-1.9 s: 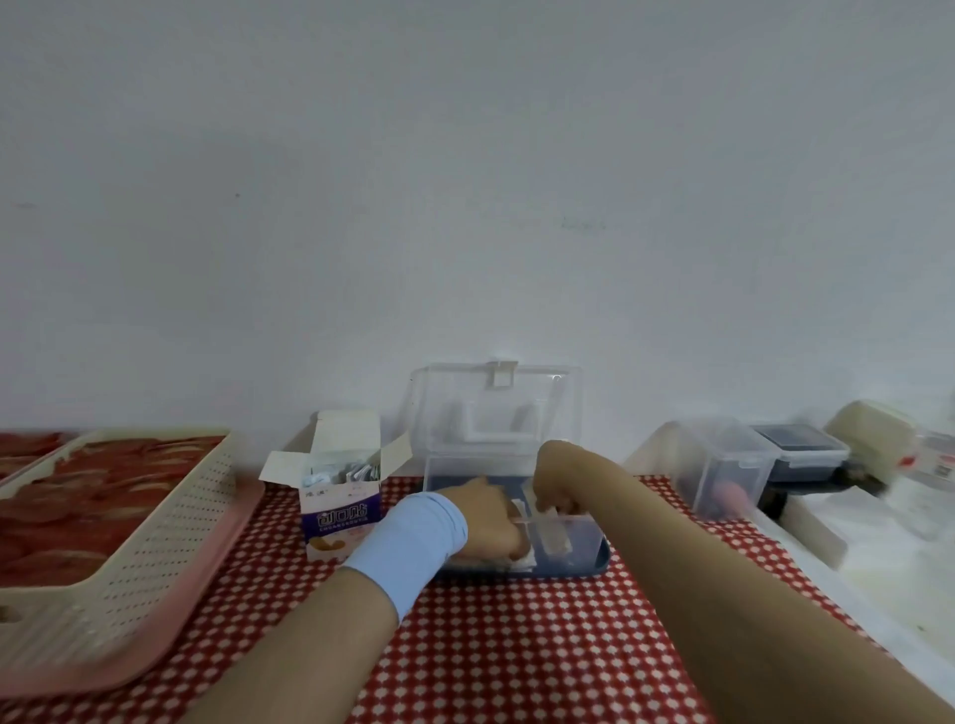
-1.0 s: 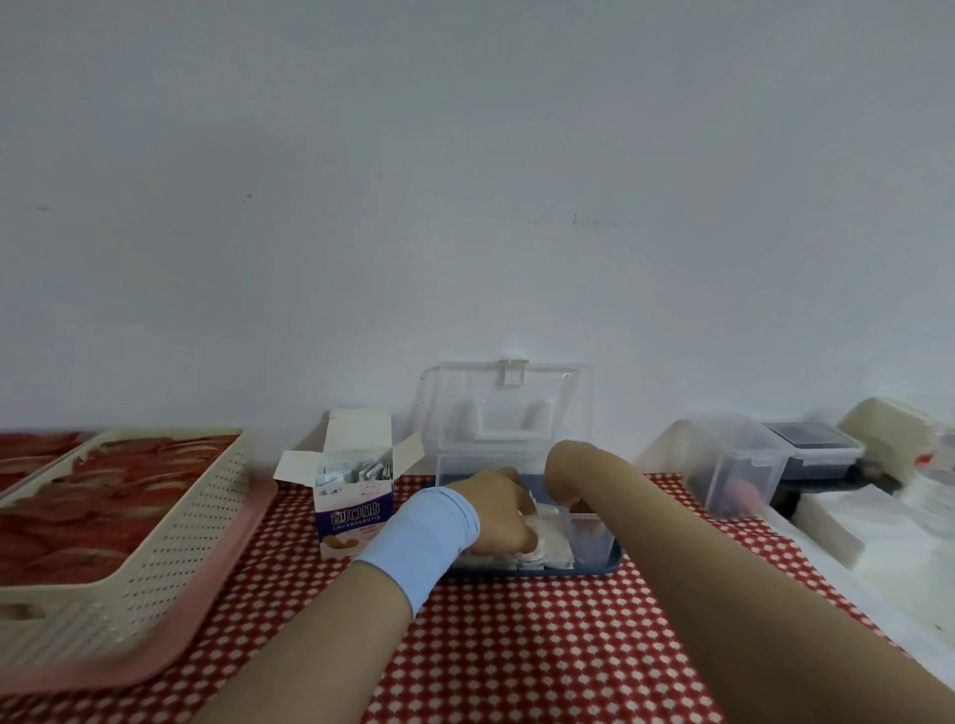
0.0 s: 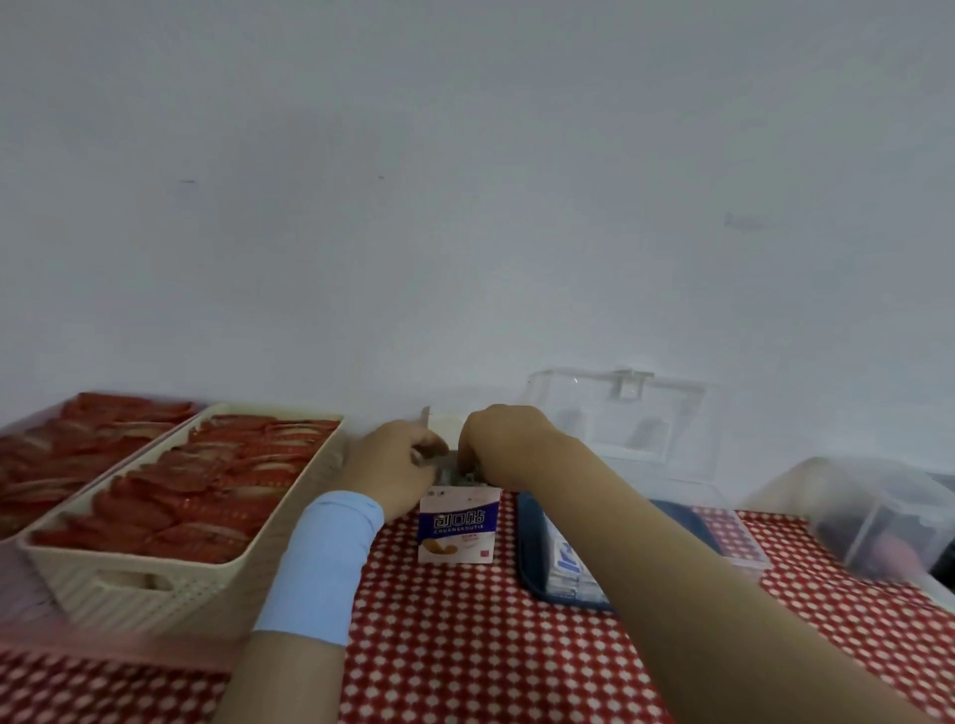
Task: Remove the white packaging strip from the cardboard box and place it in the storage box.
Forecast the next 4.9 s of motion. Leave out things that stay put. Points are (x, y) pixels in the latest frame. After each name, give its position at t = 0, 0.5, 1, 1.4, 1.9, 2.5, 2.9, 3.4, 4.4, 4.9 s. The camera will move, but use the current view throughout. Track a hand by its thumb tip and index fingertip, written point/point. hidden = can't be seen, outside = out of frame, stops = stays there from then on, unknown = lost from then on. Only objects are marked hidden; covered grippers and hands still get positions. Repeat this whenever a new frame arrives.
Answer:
stack of white bandage strips: hidden (465, 448) (441, 432) (405, 424) (394, 420) (482, 431) (542, 430) (649, 463) (779, 516) (756, 489)
left hand: (443, 450)/(454, 442) (460, 442)/(458, 434) (436, 407)/(466, 411) (410, 407)/(416, 415) (408, 405)/(403, 414) (470, 403)/(496, 408) (524, 408)/(546, 413) (616, 435)/(650, 450) (733, 482)/(720, 482) (716, 486)/(718, 476)
right hand: (477, 458)/(461, 465) (466, 409)/(459, 413) (444, 385)/(431, 384) (444, 450)/(433, 447) (453, 434)/(442, 437) (494, 383)/(484, 389) (538, 394)/(535, 398) (604, 522)/(649, 478) (753, 468)/(739, 467) (731, 469)/(718, 468)

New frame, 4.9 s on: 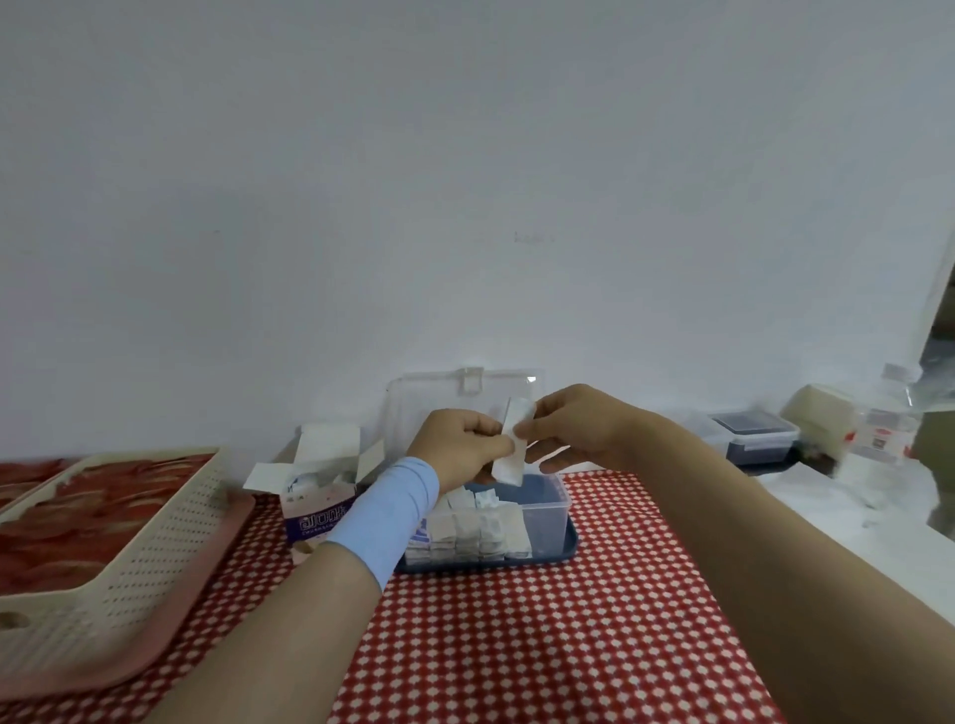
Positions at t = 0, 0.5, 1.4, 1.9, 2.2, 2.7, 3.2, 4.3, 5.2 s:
stack of white bandage strips: (512, 442) (511, 469) (507, 524) (507, 524) (506, 523) hidden hidden hidden hidden
stack of white bandage strips with blue print: hidden hidden hidden hidden hidden hidden hidden (265, 431) (289, 449)
left hand: (508, 448)/(511, 440) (465, 485)/(465, 508) (483, 521)/(445, 540) (484, 533)/(475, 540) (449, 452)/(465, 436) (301, 461)/(321, 452) (291, 463)/(307, 439) (260, 424)/(253, 440) (285, 413)/(325, 423)
right hand: (518, 432)/(516, 434) (526, 462)/(531, 468) (517, 496)/(522, 502) (515, 491)/(515, 495) (498, 428)/(501, 439) (338, 448)/(324, 453) (319, 471)/(317, 478) (337, 432)/(324, 437) (288, 428)/(269, 400)

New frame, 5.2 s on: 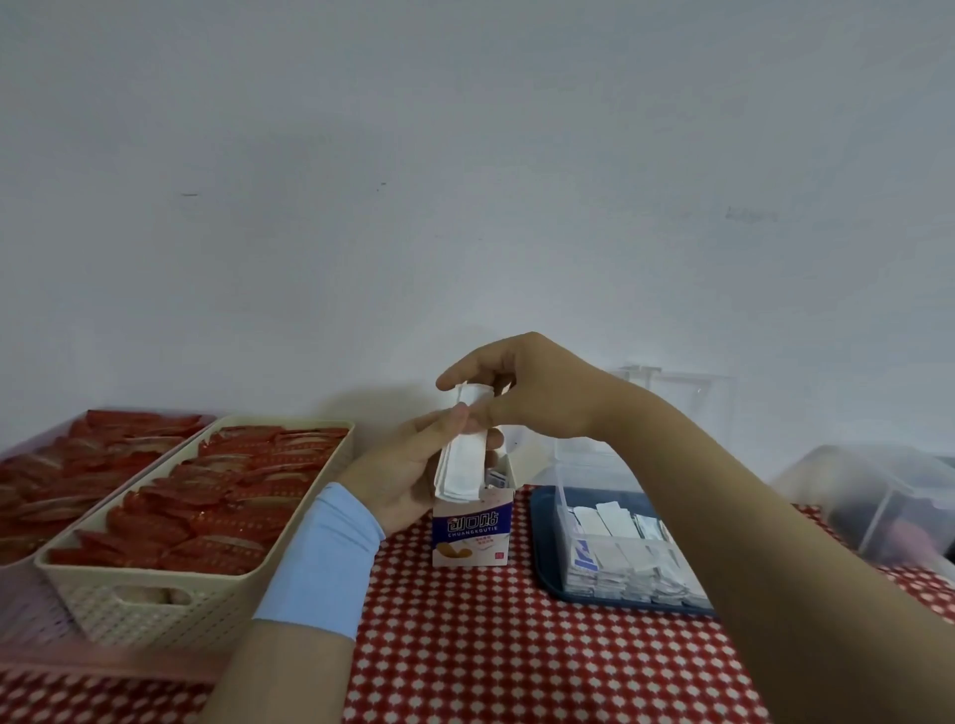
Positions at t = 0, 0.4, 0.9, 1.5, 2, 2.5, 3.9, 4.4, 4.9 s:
stack of white bandage strips with blue print: (464, 445) (448, 433) (409, 412) (442, 426) (604, 483) (678, 499) (714, 492) (716, 478) (754, 469)
left hand: (469, 402)/(498, 417) (462, 416)/(476, 411) (424, 398)/(419, 362) (453, 411)/(456, 416) (582, 452)/(618, 458) (653, 470)/(676, 483) (687, 471)/(711, 473) (683, 484)/(681, 474) (729, 484)/(727, 476)
right hand: (466, 420)/(443, 384) (443, 399)/(426, 371) (466, 474)/(467, 476) (507, 399)/(493, 398) (577, 429)/(585, 397) (641, 556)/(666, 504) (712, 442)/(695, 429) (701, 447)/(696, 457) (737, 445)/(739, 448)

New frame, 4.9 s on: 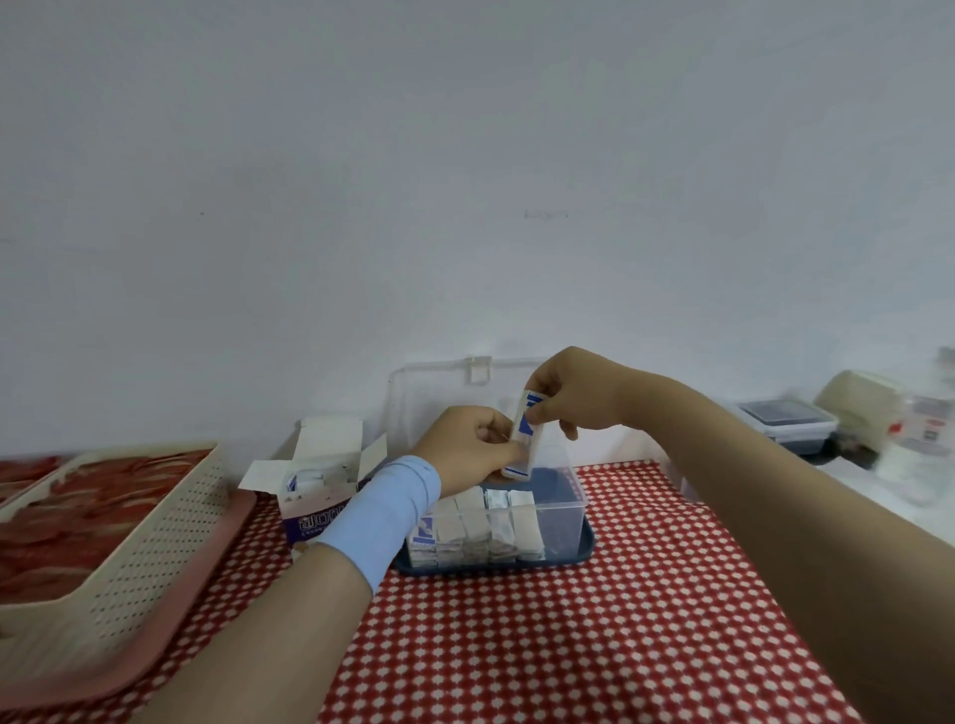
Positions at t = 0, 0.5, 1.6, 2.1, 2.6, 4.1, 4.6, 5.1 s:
stack of white bandage strips with blue print: (524, 436) (550, 466) (554, 528) stops
left hand: (524, 451)/(524, 444) (482, 489)/(450, 523) (544, 563)/(526, 531) (543, 554)/(513, 543) (470, 523)/(469, 488) (267, 453)/(294, 448) (269, 459)/(286, 447) (266, 447)/(287, 439)
right hand: (533, 417)/(535, 419) (550, 440)/(546, 441) (547, 487)/(550, 479) (549, 480)/(552, 480) (514, 464)/(478, 475) (324, 448)/(310, 455) (303, 473)/(321, 476) (295, 486)/(284, 487)

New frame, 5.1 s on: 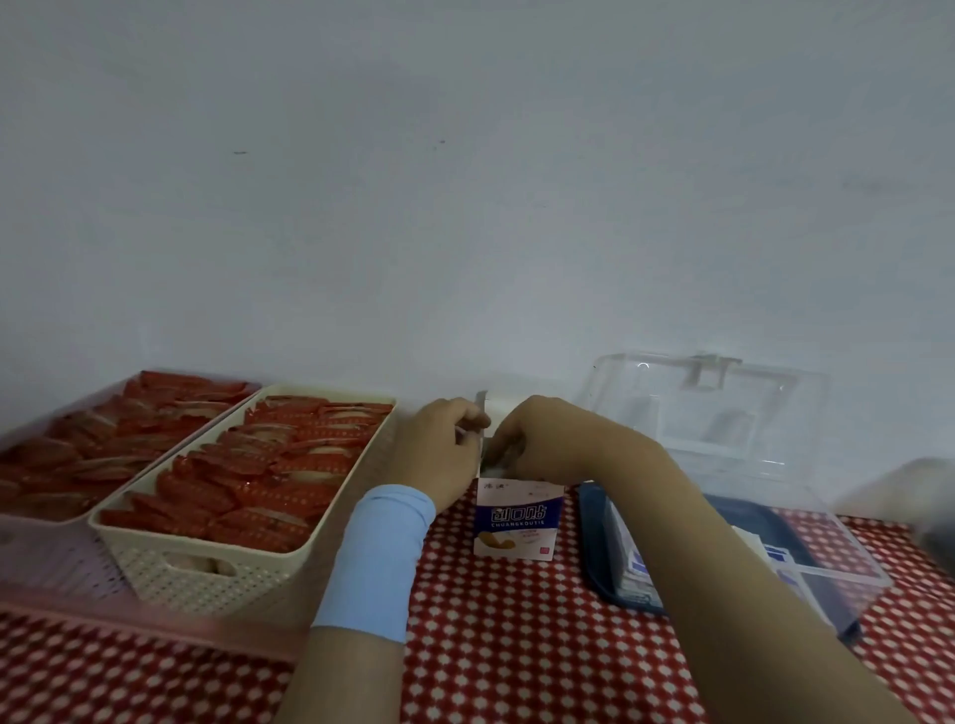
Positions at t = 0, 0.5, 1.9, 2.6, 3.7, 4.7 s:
thick stack of white bandage strips: hidden (486, 408) (508, 393) (583, 452) (722, 511) (744, 516)
left hand: (473, 420)/(490, 414) (505, 408)/(510, 398) (508, 391)/(510, 389) (579, 430)/(586, 425) (731, 472)/(752, 477) (767, 484)/(777, 481)
right hand: (496, 470)/(481, 467) (505, 367)/(488, 364) (564, 377)/(544, 378) (600, 397)/(585, 347) (751, 470)/(748, 392) (762, 457)/(718, 448)

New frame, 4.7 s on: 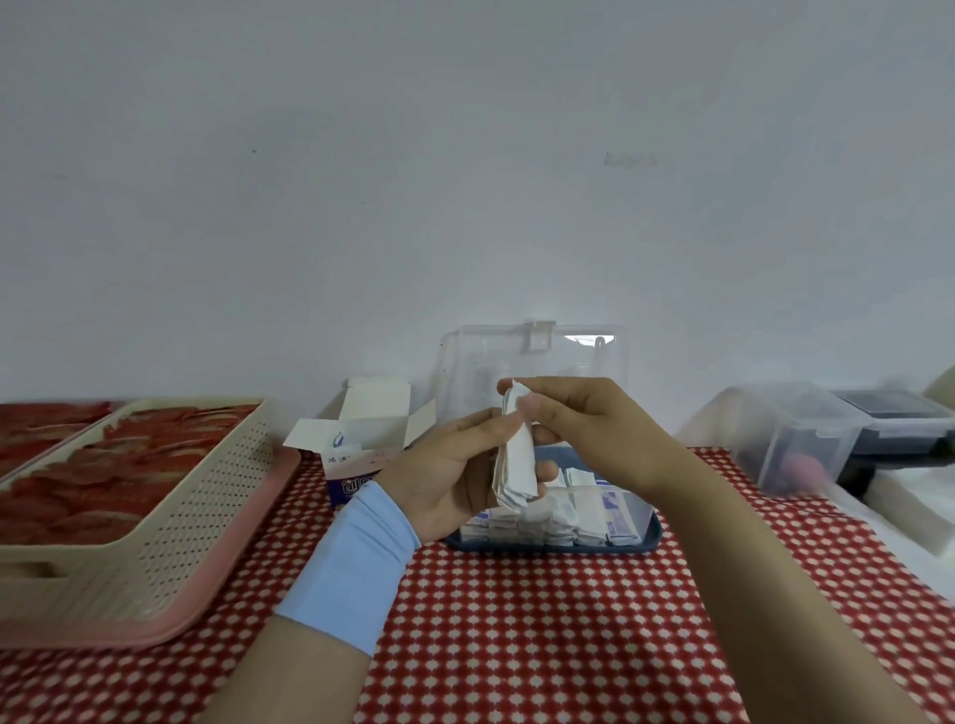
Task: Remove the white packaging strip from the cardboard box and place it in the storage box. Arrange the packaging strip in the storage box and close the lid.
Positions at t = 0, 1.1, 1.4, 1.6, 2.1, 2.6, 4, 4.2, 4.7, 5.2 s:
thick stack of white bandage strips: (515, 448) (497, 444) (506, 469) (519, 482) (561, 475) (623, 397) (620, 498) (626, 501) (625, 499) hidden
left hand: (522, 418)/(545, 416) (506, 405)/(534, 415) (518, 432)/(547, 440) (535, 446)/(557, 454) (556, 470)/(583, 474) (597, 397)/(607, 433) (601, 501)/(589, 509) (612, 508)/(609, 492) (593, 480)/(593, 451) (329, 425)/(348, 415)
right hand: (525, 397)/(496, 396) (484, 513)/(516, 460) (529, 419)/(514, 387) (535, 440)/(526, 440) (570, 433)/(565, 438) (634, 368)/(626, 375) (610, 446)/(593, 437) (612, 452)/(606, 463) (610, 419)/(586, 428) (388, 435)/(366, 421)

